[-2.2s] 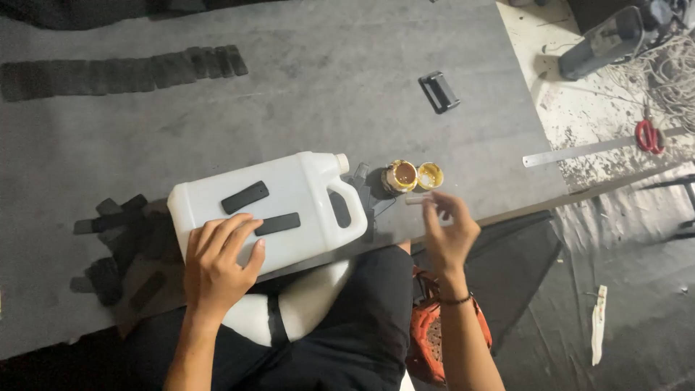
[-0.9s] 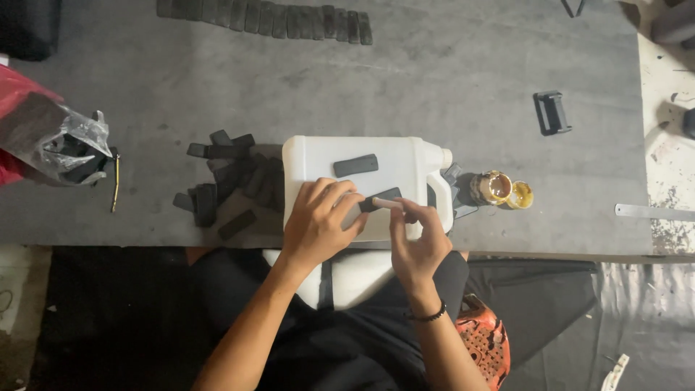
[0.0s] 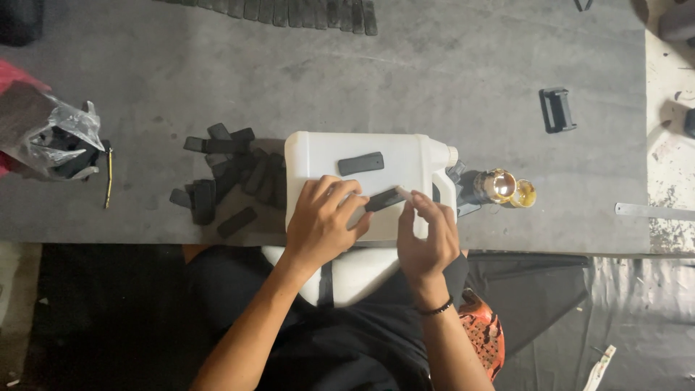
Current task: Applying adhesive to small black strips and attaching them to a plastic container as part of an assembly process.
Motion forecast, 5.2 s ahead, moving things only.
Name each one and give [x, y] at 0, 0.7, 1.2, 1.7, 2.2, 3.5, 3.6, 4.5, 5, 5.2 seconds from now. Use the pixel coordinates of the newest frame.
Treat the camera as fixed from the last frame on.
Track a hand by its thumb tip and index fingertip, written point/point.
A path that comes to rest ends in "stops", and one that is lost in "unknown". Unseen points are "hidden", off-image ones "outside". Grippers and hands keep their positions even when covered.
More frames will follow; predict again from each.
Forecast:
white glue applicator stick: [407, 195] [407, 195] [411, 192] [387, 214] [401, 210] [410, 195] [413, 200] [426, 232] [440, 244] [445, 245]
small black strip: [383, 199] [383, 200] [385, 199] [385, 199] [386, 199] [384, 200] [383, 200] [386, 201] [399, 205] [400, 205]
left hand: [376, 210]/[364, 203] [374, 210]/[360, 205] [375, 211]/[360, 207] [373, 210]/[360, 206] [369, 212]/[359, 207] [367, 212]/[360, 207] [366, 211]/[359, 207] [371, 222]/[361, 220] [380, 238]/[390, 227] [370, 205]/[404, 195]
right hand: [415, 201]/[413, 197] [414, 199]/[413, 197] [419, 196]/[417, 192] [396, 219]/[392, 219] [410, 214]/[408, 213] [417, 198]/[418, 197] [421, 206]/[421, 203] [439, 241]/[450, 236] [446, 251]/[459, 247] [453, 253]/[463, 247]

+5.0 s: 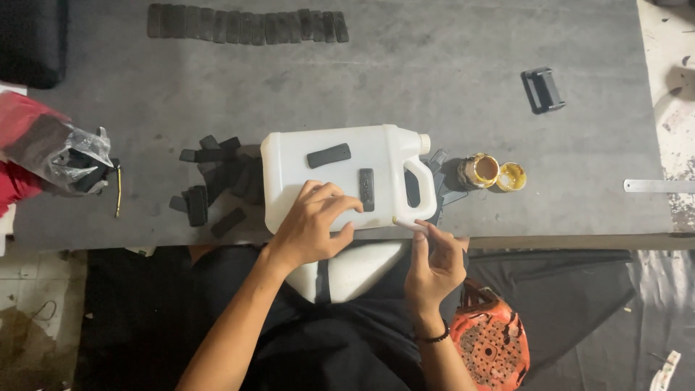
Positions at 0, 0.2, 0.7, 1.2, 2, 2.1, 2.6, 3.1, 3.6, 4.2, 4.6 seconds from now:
white glue applicator stick: [410, 225] [416, 226] [416, 227] [412, 226] [510, 187] [510, 177] [523, 168] [504, 186] [508, 189] [598, 196] [432, 194]
small black strip: [366, 190] [366, 190] [357, 195] [345, 191] [358, 188] stops
left hand: [351, 223]/[358, 212] [339, 193]/[368, 179] [346, 197]/[365, 173] [337, 203]/[344, 179] [346, 193]/[348, 185] stops
right hand: [417, 232]/[429, 227] [424, 233]/[434, 227] [423, 234]/[434, 229] [418, 232]/[430, 225] [515, 196]/[529, 193] [516, 183]/[524, 179] [529, 174]/[539, 171] [511, 189]/[516, 187] [514, 194]/[519, 192] [608, 211]/[628, 217] [443, 200]/[457, 196]

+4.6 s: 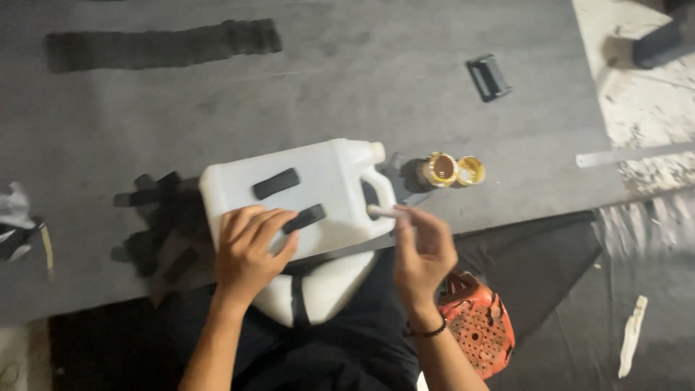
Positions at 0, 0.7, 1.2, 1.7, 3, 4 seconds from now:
white glue applicator stick: [386, 212] [318, 216] [315, 212] [317, 211] [290, 234] [308, 227]
left hand: [297, 226]/[295, 213] [294, 229]/[290, 216] [296, 229]/[292, 216] [296, 230]/[292, 217] [278, 232]/[278, 212] [278, 232]/[278, 212]
right hand: [398, 217]/[411, 211] [330, 219]/[323, 217] [325, 215]/[319, 212] [327, 211]/[322, 208] [299, 238]/[292, 236] [320, 232]/[314, 230]

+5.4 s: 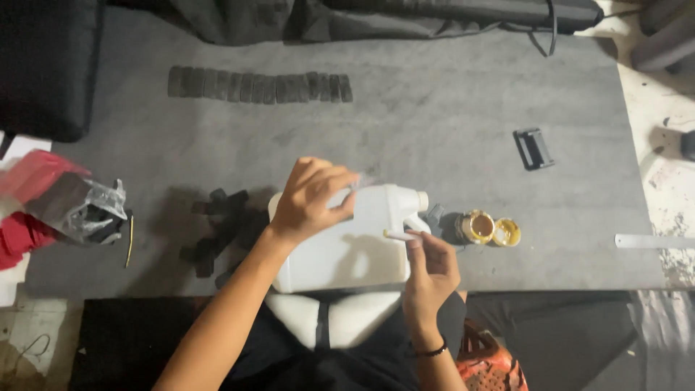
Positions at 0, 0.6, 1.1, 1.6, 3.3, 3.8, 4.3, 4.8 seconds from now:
white glue applicator stick: [402, 236] [430, 160] [402, 204] [388, 244] hidden hidden [393, 224] [383, 260]
small black strip: [356, 182] [363, 70] [364, 80] [362, 90] [361, 90] [358, 84] stops
left hand: [351, 186]/[353, 179] [363, 77]/[363, 79] [362, 85]/[361, 93] [367, 103]/[362, 93] [365, 102]/[367, 92] [369, 97]/[359, 99] [296, 241]/[285, 242] [281, 288]/[291, 290]
right hand: [415, 242]/[421, 235] [441, 164]/[446, 160] [415, 208]/[422, 198] [401, 246]/[406, 232] unknown

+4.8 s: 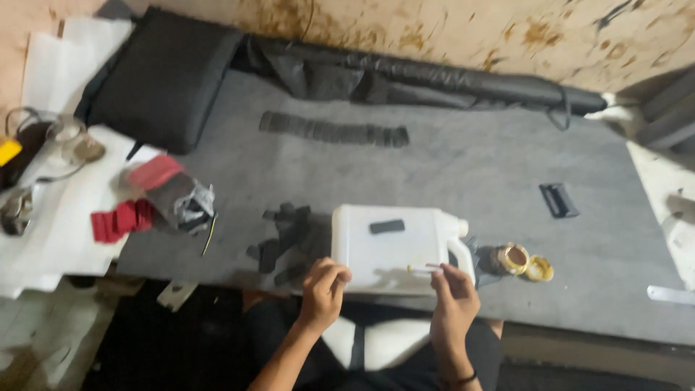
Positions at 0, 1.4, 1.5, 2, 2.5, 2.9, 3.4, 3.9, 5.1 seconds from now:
white glue applicator stick: [425, 269] [474, 296] [494, 295] [537, 259] [554, 262] [528, 272] [608, 279] [424, 262] [435, 259]
small black strip: [387, 227] [411, 262] [412, 262] [420, 262] [419, 262] [421, 262] [417, 262] stops
left hand: [342, 272]/[347, 279] [407, 272]/[402, 254] [406, 271]/[402, 255] [409, 264]/[408, 254] [406, 265]/[408, 255] [408, 264]/[409, 255] [407, 269]/[406, 256] [405, 273]/[399, 259] [402, 268]/[395, 263]
right hand: [438, 272]/[443, 267] [483, 302]/[493, 297] [504, 305]/[514, 302] [541, 263]/[548, 259] [565, 269]/[577, 265] [536, 276]/[540, 272] [626, 292]/[641, 291] [432, 266]/[441, 261] [442, 266]/[441, 257]

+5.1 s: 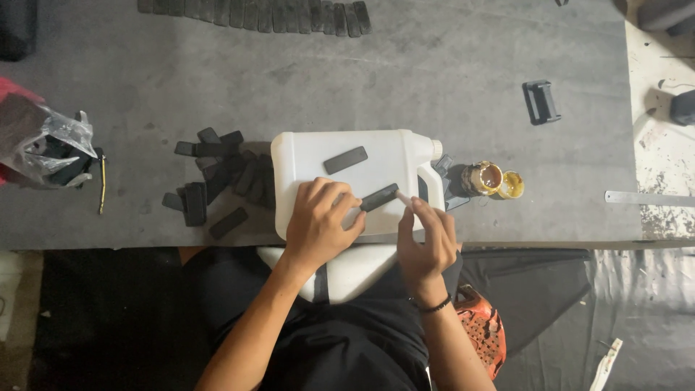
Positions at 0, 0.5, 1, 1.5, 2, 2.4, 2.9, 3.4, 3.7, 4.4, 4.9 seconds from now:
white glue applicator stick: [405, 200] [394, 197] [393, 196] [379, 200] [401, 190] [406, 194] [399, 204] [378, 210] [376, 206] [390, 208] [407, 193]
right hand: [414, 206]/[413, 198] [402, 202]/[400, 196] [402, 200]/[402, 196] [388, 206]/[384, 199] [414, 196]/[411, 189] [417, 197]/[414, 189] [408, 210]/[406, 203] [386, 213]/[384, 208] [385, 210]/[383, 203] [398, 212]/[396, 208] [418, 197]/[417, 191]

